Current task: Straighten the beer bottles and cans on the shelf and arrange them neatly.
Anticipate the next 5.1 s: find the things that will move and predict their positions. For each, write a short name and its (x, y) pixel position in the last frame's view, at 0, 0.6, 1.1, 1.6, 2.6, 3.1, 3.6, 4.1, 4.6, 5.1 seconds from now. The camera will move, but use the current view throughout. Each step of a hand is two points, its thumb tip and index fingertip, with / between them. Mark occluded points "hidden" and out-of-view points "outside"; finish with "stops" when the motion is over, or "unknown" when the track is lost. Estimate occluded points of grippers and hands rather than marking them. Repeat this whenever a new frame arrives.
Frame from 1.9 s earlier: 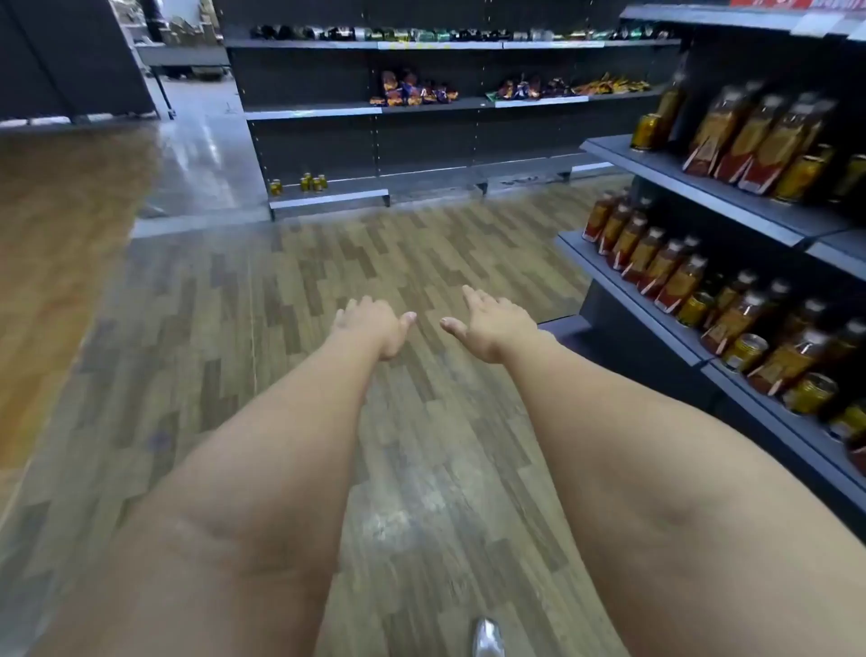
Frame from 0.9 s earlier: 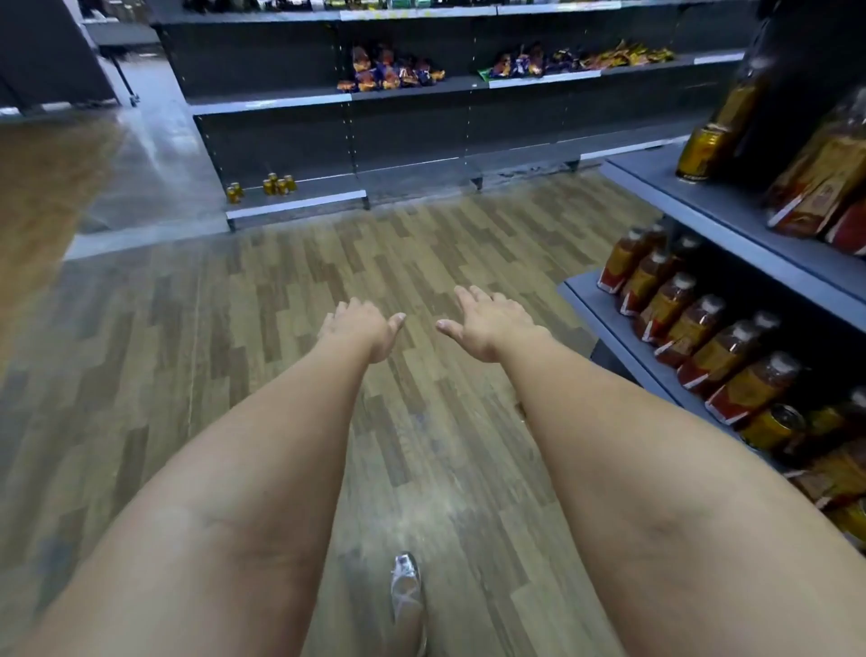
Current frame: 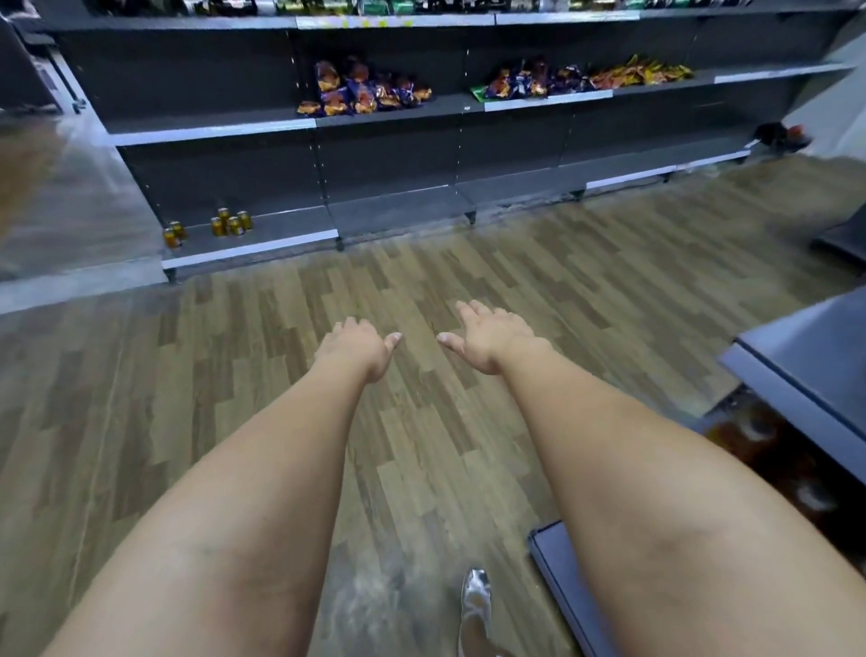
brown beer bottle with orange cap: hidden hidden (233, 4) (233, 4) (233, 4) (233, 4) (232, 5) (227, 5) outside outside
left hand: (393, 335)/(355, 331) (393, 201)/(367, 210) (339, 128)/(322, 136) (319, 97)/(302, 102) (282, 24)/(268, 15) (253, 9)/outside (229, 14)/outside (234, 17)/outside outside outside
right hand: (437, 335)/(459, 303) (422, 194)/(433, 182) (361, 125)/(373, 118) (340, 84)/(348, 78) (311, 16)/(316, 7) (273, 5)/outside (248, 14)/outside (238, 17)/outside (236, 4)/outside outside

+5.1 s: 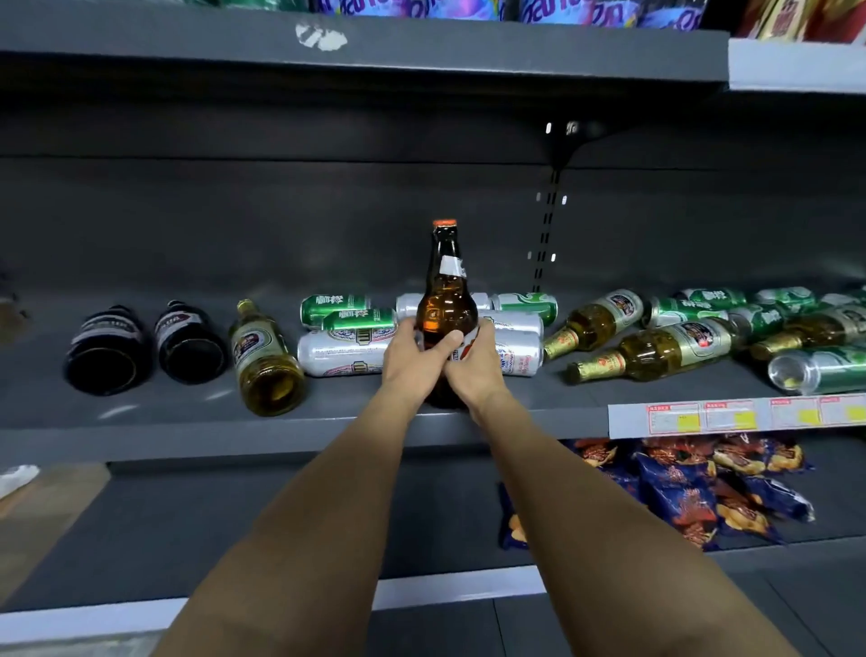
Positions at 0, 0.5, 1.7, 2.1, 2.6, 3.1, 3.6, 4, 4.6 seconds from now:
brown beer bottle with orange cap: (447, 318) (452, 331) (463, 342) stops
tall gold-labelled beer bottle: (262, 362) (262, 362) (247, 347) (250, 352) (227, 283) (247, 264) (266, 264) (269, 259) (259, 261)
left hand: (459, 335)/(439, 323) (423, 336)/(392, 330) (238, 326)/(244, 345) (237, 330)/(255, 347) (249, 298)/(245, 298) (265, 294)/(247, 275) (270, 300)/(257, 273) (272, 300)/(259, 272) (164, 305)/(150, 299)
right hand: (427, 354)/(457, 324) (457, 391)/(481, 347) (253, 364)/(281, 344) (227, 361)/(259, 367) (200, 330)/(241, 312) (240, 326)/(264, 299) (248, 324)/(286, 300) (255, 318)/(292, 297) (198, 312)/(206, 299)

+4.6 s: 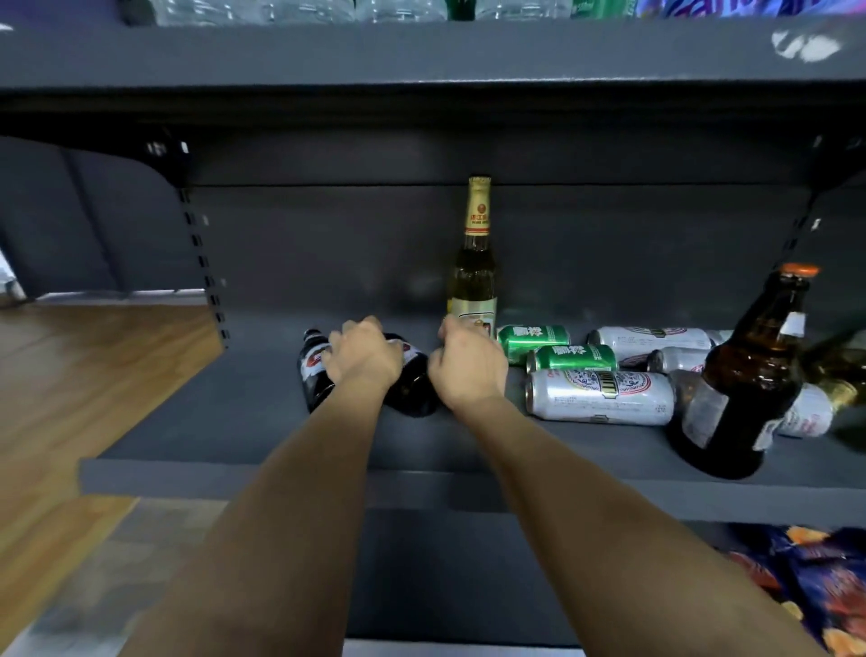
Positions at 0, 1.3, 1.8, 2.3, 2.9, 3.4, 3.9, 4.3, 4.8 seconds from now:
dark beer bottle with red cap: (319, 370) (291, 337) (307, 304) (295, 300) (299, 307) stops
dark beer bottle with blue cap: (405, 374) (405, 374) (405, 374) (377, 363) (378, 291) (377, 304) stops
tall silver beer can: (599, 397) (599, 397) (599, 397) (599, 397) (599, 397) (599, 397) (599, 397) (597, 396) (510, 338)
left hand: (394, 336)/(373, 328) (301, 321)/(294, 327) (316, 321)/(291, 291) (309, 313)/(275, 287) (392, 353)/(360, 302) (377, 345)/(358, 313) (419, 356)/(409, 346) (549, 375)/(524, 367) (537, 328)/(483, 318)
right hand: (442, 347)/(443, 332) (265, 340)/(312, 334) (311, 330)/(331, 315) (368, 376)/(402, 351) (352, 314)/(396, 296) (359, 326)/(398, 310) (491, 351)/(506, 328) (578, 406)/(574, 350) (527, 353)/(538, 330)

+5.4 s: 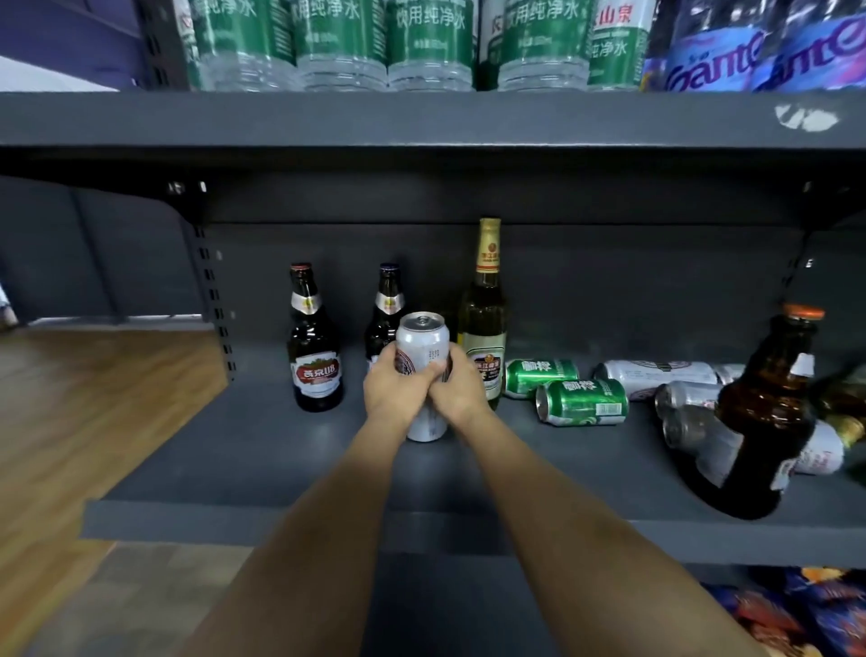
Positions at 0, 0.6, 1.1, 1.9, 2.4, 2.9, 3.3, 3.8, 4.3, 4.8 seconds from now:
brown beer bottle with orange cap: (759, 427) (759, 427) (742, 415) (517, 374) (347, 383) (341, 385) (343, 394) stops
green soda can: (582, 402) (582, 402) (582, 402) (582, 402) (582, 402) (582, 402) (569, 402) (548, 394) (522, 394) (515, 389)
left hand: (441, 362)/(420, 348) (468, 356)/(428, 355) (746, 466)/(664, 394) (532, 432)/(503, 408) (340, 431)/(323, 415) (351, 412)/(300, 419) (544, 409)/(519, 402) (568, 397)/(524, 386) (549, 373)/(513, 364) (546, 383)/(494, 363)
right hand: (420, 374)/(428, 353) (589, 385)/(600, 353) (806, 382)/outside (504, 396)/(551, 365) (309, 406)/(364, 365) (446, 394)/(462, 368) (597, 415)/(590, 362) (564, 402)/(561, 368) (531, 401)/(537, 373) (559, 394)/(550, 344)

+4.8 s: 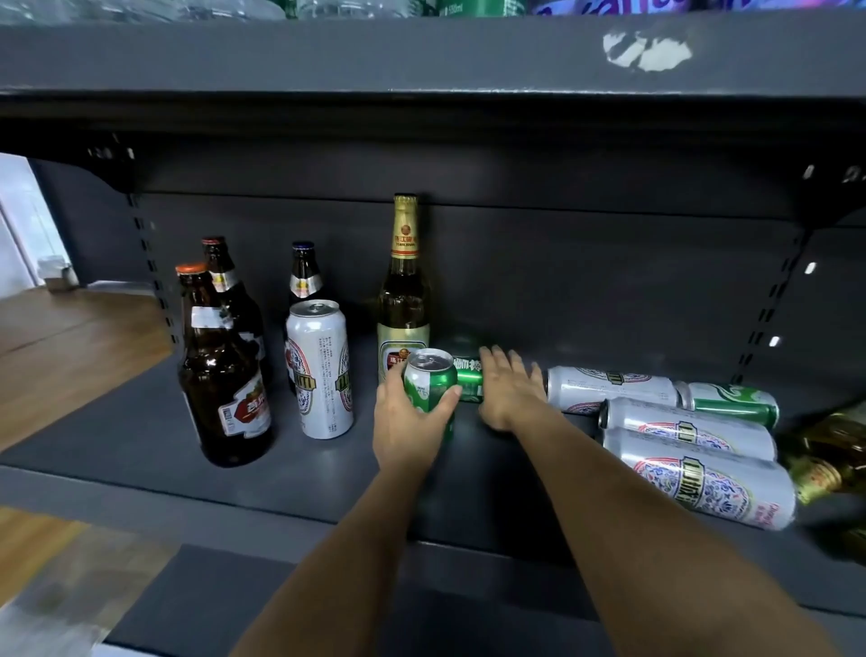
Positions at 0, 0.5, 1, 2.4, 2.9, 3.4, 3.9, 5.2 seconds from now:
green soda can: (470, 377) (471, 378) (488, 378) (498, 381) stops
tall silver beer can: (698, 480) (698, 480) (698, 480) (545, 397) (540, 401) stops
tall silver beer can: (689, 431) (689, 431) (689, 431) (689, 431) (682, 436) (621, 380) (586, 394) (600, 395)
tall silver beer can: (612, 390) (612, 390) (612, 390) (612, 390) (612, 390) (612, 390) (612, 390) (625, 367)
left hand: (456, 386)/(408, 358) (453, 386)/(406, 354) (452, 392)/(404, 359) (489, 418)/(473, 398) (503, 408)/(492, 410) (498, 425)/(483, 421) (494, 447)/(479, 425) (497, 454)/(485, 427)
right hand: (485, 399)/(486, 342) (470, 399)/(495, 365) (467, 397)/(496, 388) (521, 428)/(554, 394) (658, 457)/(654, 375) (634, 432)/(660, 380) (582, 444)/(582, 393) (607, 393)/(624, 376)

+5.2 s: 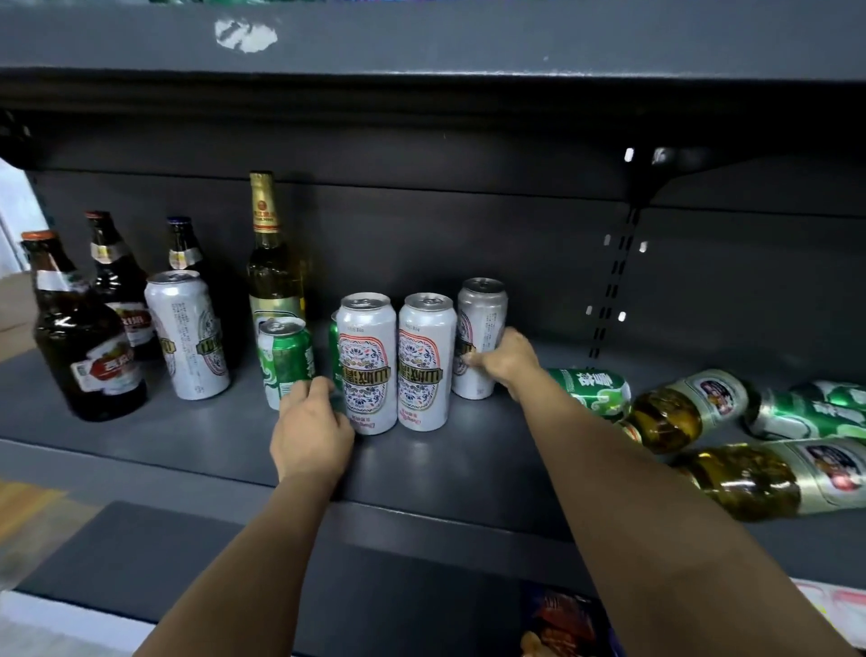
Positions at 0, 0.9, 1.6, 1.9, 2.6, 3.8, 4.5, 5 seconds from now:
green soda can: (591, 392) (566, 397) (546, 374) (556, 367) (547, 372) (547, 372) (547, 372) hidden
tall gold-labelled beer bottle: (681, 412) (681, 412) (681, 412) (650, 421) (660, 388) (732, 319) (741, 330) (741, 330)
tall gold-labelled beer bottle: (769, 478) (769, 478) (769, 478) (769, 478) (769, 478) (769, 478) (729, 433) (604, 348)
left hand: (330, 412)/(328, 388) (470, 408)/(465, 398) (560, 407)/(531, 376) (564, 376)/(544, 372) (647, 383)/(651, 354) (786, 412)/(703, 384) (708, 449)/(730, 372) (664, 353)/(596, 338)
right hand: (458, 362)/(484, 348) (585, 399)/(559, 356) (570, 369)/(550, 311) (675, 408)/(660, 369) (673, 418)/(660, 351) (724, 354)/(732, 346) (733, 488)/(740, 417) (571, 395)/(581, 360)

